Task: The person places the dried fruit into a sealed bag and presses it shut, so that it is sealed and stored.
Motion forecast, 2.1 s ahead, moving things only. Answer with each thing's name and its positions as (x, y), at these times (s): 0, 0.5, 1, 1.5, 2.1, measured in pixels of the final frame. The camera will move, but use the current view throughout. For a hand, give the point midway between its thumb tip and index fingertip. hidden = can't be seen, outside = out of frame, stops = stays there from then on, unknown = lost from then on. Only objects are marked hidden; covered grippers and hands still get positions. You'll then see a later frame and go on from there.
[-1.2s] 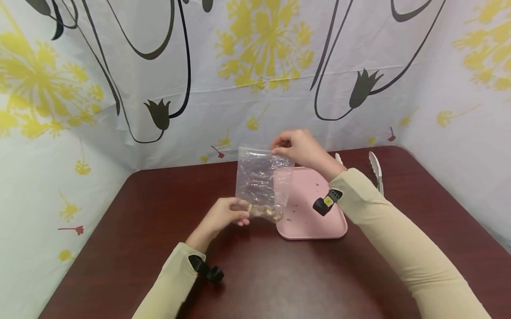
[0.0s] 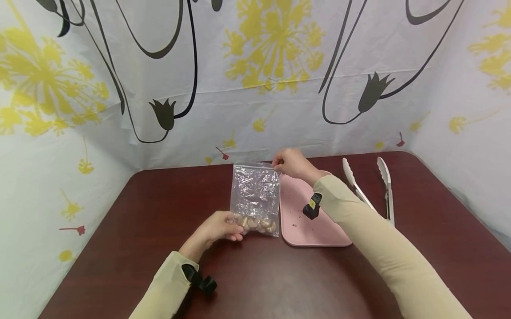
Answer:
right hand: (279, 169) (277, 176) (276, 181) (275, 185) unknown

